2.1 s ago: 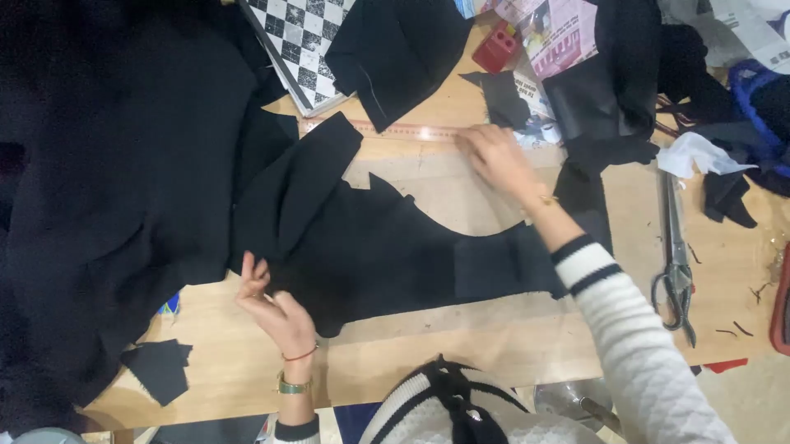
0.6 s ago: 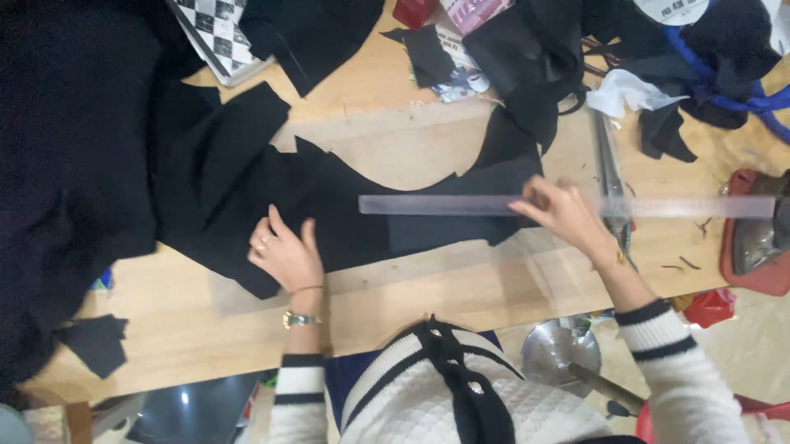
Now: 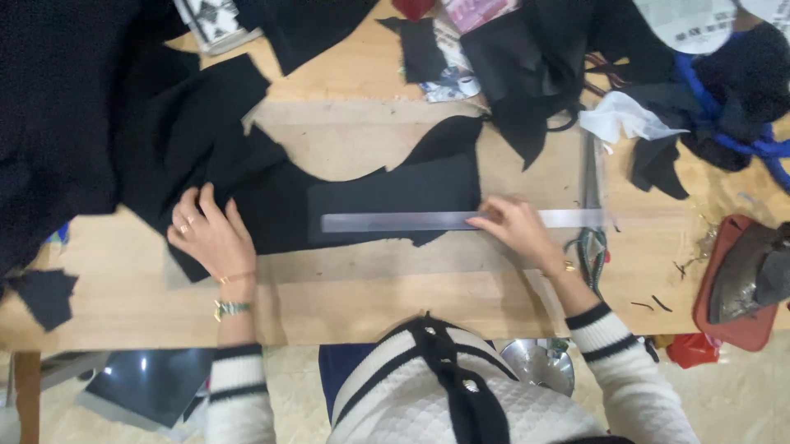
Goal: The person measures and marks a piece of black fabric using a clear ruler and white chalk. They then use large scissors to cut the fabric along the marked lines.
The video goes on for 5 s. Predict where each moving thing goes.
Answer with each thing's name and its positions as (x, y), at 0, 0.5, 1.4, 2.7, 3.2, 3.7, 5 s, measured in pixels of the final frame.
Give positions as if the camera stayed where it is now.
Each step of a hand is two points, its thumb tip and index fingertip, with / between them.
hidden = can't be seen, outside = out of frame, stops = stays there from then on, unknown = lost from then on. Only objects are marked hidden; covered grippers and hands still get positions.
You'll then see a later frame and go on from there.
clear plastic ruler: (491, 221) (459, 209) (446, 207) (458, 219) (462, 212) (462, 212) (471, 204)
white tailor's chalk: hidden hidden hidden hidden hidden (256, 306) (497, 209)
left hand: (231, 199)/(210, 185) (379, 246)/(361, 217) (355, 269)/(331, 243) outside unknown
right hand: (469, 224)/(479, 215) (456, 212)/(453, 196) (455, 217)/(461, 196) (388, 230)/(386, 224) (395, 245)/(392, 238) (354, 294)/(345, 270) (505, 207)/(501, 204)

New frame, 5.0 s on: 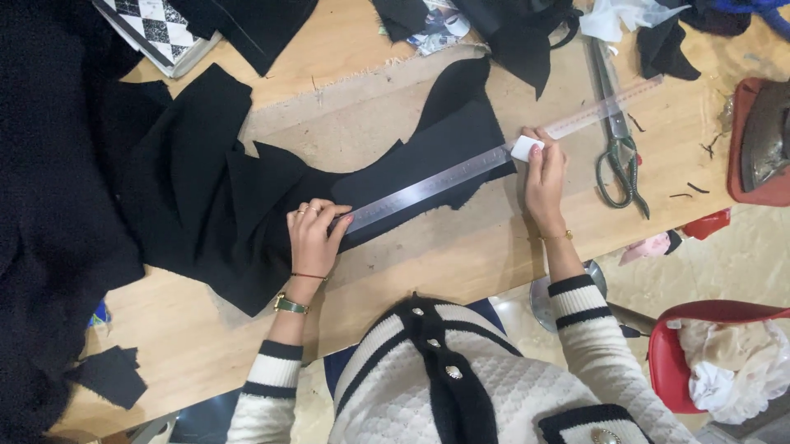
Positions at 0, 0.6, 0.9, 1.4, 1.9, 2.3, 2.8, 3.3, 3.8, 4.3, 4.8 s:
clear plastic ruler: (504, 153) (504, 152) (505, 152) (504, 153) (505, 154) (505, 154) (503, 155) (507, 155) (506, 156) (499, 157) (524, 204)
white tailor's chalk: (527, 149) (543, 151) (538, 152) (536, 155) (534, 154) (483, 184) (373, 238) (360, 238) (546, 144) (530, 158) (533, 221)
left hand: (350, 218)/(350, 212) (385, 214)/(407, 193) (385, 212)/(406, 194) (385, 209)/(405, 194) (388, 207)/(415, 192) (389, 206)/(424, 186) (385, 208)/(439, 184) (381, 207)/(437, 183) (381, 207)/(436, 184) (395, 211)/(405, 178) (416, 218)/(400, 210)
right hand: (536, 145)/(528, 143) (551, 150)/(549, 150) (548, 144)/(543, 143) (548, 144)/(541, 145) (547, 149)/(542, 150) (485, 185)/(485, 172) (386, 245)/(375, 242) (361, 244)/(367, 246) (555, 156)/(560, 161) (537, 154)/(540, 150) (539, 214)/(539, 211)

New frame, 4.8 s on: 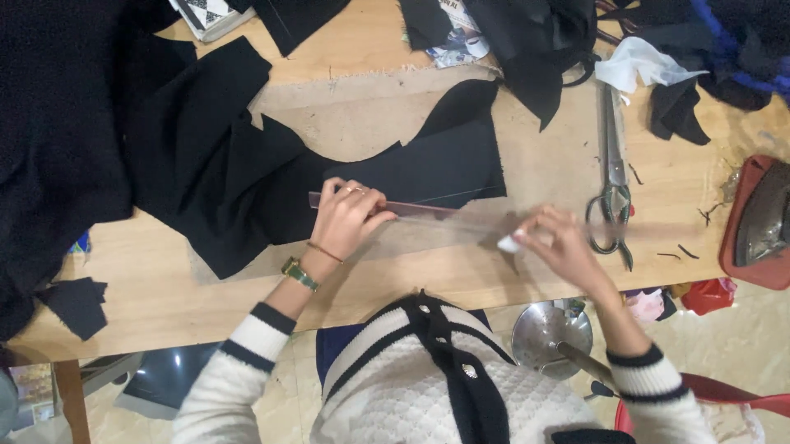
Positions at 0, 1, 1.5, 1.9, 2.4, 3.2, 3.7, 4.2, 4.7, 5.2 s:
clear plastic ruler: (500, 223) (110, 317) (372, 183) (262, 225) (506, 186) (513, 168) stops
white tailor's chalk: (509, 244) (435, 279) (495, 265) (514, 255) (560, 197) (552, 168) (547, 160) (555, 135) (569, 148) (540, 151)
left hand: (396, 217)/(382, 205) (60, 324)/(93, 307) (352, 224)/(368, 236) (226, 241)/(237, 222) (456, 192)/(455, 199) (486, 219)/(480, 206) (440, 220)/(404, 198) (439, 220)/(402, 199) (438, 220)/(402, 199) (431, 230)/(402, 199)
right hand: (515, 238)/(517, 235) (439, 269)/(439, 274) (496, 253)/(497, 256) (518, 243)/(522, 244) (559, 188)/(559, 190) (550, 157)/(552, 160) (548, 150)/(550, 149) (563, 121)/(563, 124) (580, 134)/(580, 138) (539, 151)/(541, 138)

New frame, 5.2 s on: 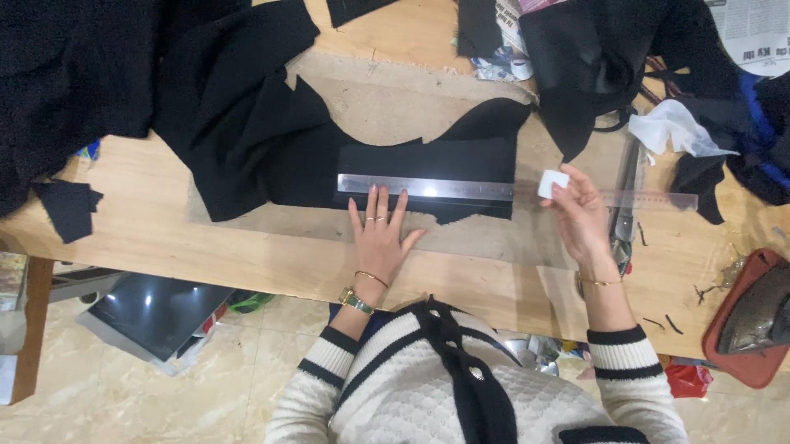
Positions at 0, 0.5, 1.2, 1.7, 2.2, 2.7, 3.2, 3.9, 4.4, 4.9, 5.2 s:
clear plastic ruler: (517, 192) (511, 194) (507, 193) (508, 193) (510, 193) (510, 206) (452, 250) (403, 232) (401, 225) stops
white tailor's chalk: (553, 184) (431, 168) (426, 167) (441, 231) (542, 206) (546, 210) (479, 284) (431, 259) (449, 174) (421, 145) (414, 230)
left hand: (426, 231)/(407, 193) (421, 236)/(404, 196) (419, 239)/(404, 194) (415, 241)/(403, 195) (416, 239)/(404, 195) (415, 234)/(406, 197) (385, 211)/(369, 186) (410, 182)/(404, 184) stops
right hand: (552, 183)/(557, 172) (425, 171)/(433, 155) (424, 171)/(428, 156) (436, 233)/(439, 227) (535, 202)/(544, 203) (540, 212)/(543, 209) (473, 282)/(477, 283) (426, 256)/(431, 257) (445, 173)/(452, 175) (419, 146)/(422, 137) (419, 223)/(419, 217)

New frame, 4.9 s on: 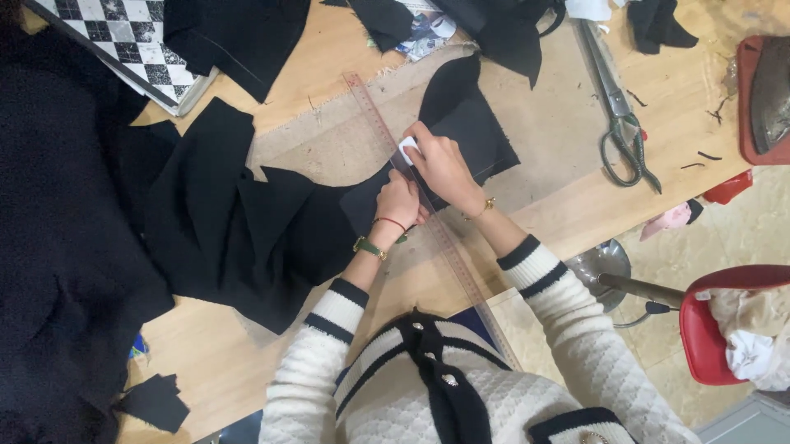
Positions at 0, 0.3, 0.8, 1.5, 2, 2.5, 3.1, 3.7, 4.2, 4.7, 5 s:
clear plastic ruler: (433, 223) (432, 223) (403, 228) (406, 254) (185, 292) (111, 241) (318, 269) stops
white tailor's chalk: (409, 149) (451, 224) (540, 161) (526, 172) (492, 131) (569, 109) (546, 188) (444, 222) (429, 218) stops
long black fabric piece: (311, 229) (311, 229) (311, 229) (313, 232) (316, 229) (378, 213) stops
left hand: (413, 182)/(410, 187) (419, 183)/(411, 188) (382, 210)/(392, 214) (372, 231)/(390, 239) (180, 297)/(200, 285) (113, 260)/(142, 234) (386, 224)/(365, 230) (383, 223)/(364, 225) stops
right hand: (407, 151)/(405, 142) (451, 216)/(448, 211) (540, 158)/(537, 161) (527, 168)/(524, 170) (495, 128)/(501, 127) (576, 104)/(578, 107) (550, 185)/(551, 185) (444, 227)/(450, 210) (428, 225)/(428, 213) stops

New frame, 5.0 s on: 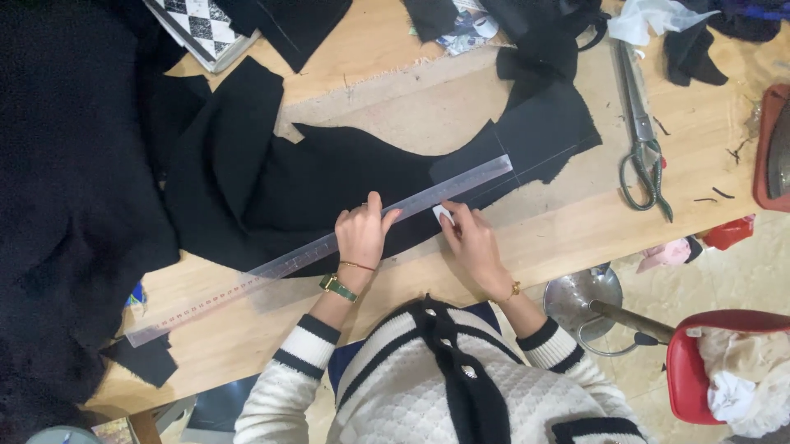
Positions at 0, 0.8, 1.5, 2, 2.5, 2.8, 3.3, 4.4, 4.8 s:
clear plastic ruler: (321, 249) (321, 249) (321, 249) (307, 210) (296, 214) (297, 214) (298, 215) (379, 137) (413, 221)
white tailor's chalk: (442, 215) (442, 213) (434, 214) (457, 238) (444, 201) (430, 178) (421, 175) (473, 269) (454, 291)
left hand: (399, 211)/(377, 207) (398, 210)/(377, 203) (399, 211)/(378, 204) (385, 180)/(360, 180) (379, 176)/(359, 177) (380, 175)/(359, 175) (381, 174)/(359, 174) (367, 117)/(368, 120) (407, 207)/(381, 171)
right hand: (442, 219)/(443, 207) (444, 216)/(444, 206) (435, 219)/(432, 209) (454, 239)/(451, 229) (447, 203)/(444, 191) (433, 179)/(433, 165) (420, 179)/(418, 166) (479, 258)/(469, 268) (462, 285)/(456, 288)

